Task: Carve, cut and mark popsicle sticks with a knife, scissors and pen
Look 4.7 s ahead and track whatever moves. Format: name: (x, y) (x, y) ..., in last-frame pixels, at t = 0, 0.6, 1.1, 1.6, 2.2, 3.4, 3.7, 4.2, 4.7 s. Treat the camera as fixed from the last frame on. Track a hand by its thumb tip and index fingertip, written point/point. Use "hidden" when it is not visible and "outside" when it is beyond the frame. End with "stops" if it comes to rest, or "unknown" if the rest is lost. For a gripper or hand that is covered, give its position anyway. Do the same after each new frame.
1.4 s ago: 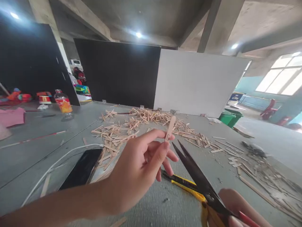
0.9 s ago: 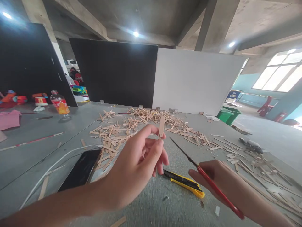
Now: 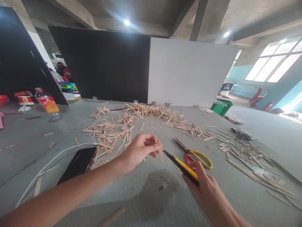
wooden popsicle stick: (158, 148) (164, 155) (165, 156) (165, 155) (165, 157) (164, 156) (165, 155) (165, 158) (163, 157)
black and yellow utility knife: (185, 170) (182, 173) (182, 173) (182, 177) (185, 176) (184, 181) (186, 177) (183, 175) (180, 176)
left hand: (166, 145)/(159, 147) (165, 162)/(162, 174) (166, 162)/(162, 175) (164, 163)/(160, 177) (163, 164)/(159, 176) (162, 164)/(158, 176) (164, 162)/(160, 173) (155, 158)/(156, 151) (169, 166)/(163, 173)
right hand: (185, 174)/(186, 170) (183, 187)/(177, 171) (183, 188)/(177, 171) (183, 192)/(178, 173) (184, 188)/(176, 173) (181, 192)/(175, 173) (184, 188)/(177, 169) stops

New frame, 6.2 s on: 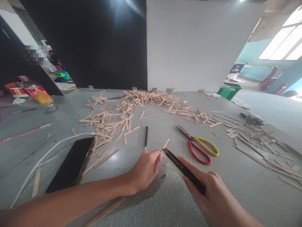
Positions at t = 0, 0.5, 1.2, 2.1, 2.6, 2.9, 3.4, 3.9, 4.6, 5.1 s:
wooden popsicle stick: (165, 146) (167, 144) (171, 148) (170, 149) (170, 149) (169, 149) (170, 148) (169, 147) (168, 150) (169, 152)
black and yellow utility knife: (185, 172) (189, 166) (191, 177) (188, 175) (190, 176) (189, 177) (186, 175) (185, 176) stops
right hand: (185, 178)/(178, 160) (184, 170)/(181, 156) (182, 170)/(179, 155) (179, 171)/(175, 156) (178, 171)/(174, 157) (178, 170)/(172, 155) (178, 171)/(171, 156) (178, 172)/(171, 156) (178, 170)/(174, 158) (180, 174)/(175, 161)

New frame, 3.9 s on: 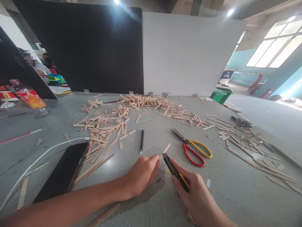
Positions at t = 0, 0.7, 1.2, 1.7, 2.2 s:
wooden popsicle stick: (165, 151) (164, 154) (165, 156) (162, 163) (161, 165)
black and yellow utility knife: (180, 180) (181, 182) (181, 182) (184, 182) (185, 184)
left hand: (160, 161)/(156, 171) (160, 161)/(156, 172) (159, 162)/(157, 171) (162, 169)/(167, 155) (160, 173)/(165, 168)
right hand: (173, 176)/(166, 160) (173, 173)/(169, 162) (174, 177)/(170, 165) (180, 185)/(174, 169) (179, 183)/(173, 170)

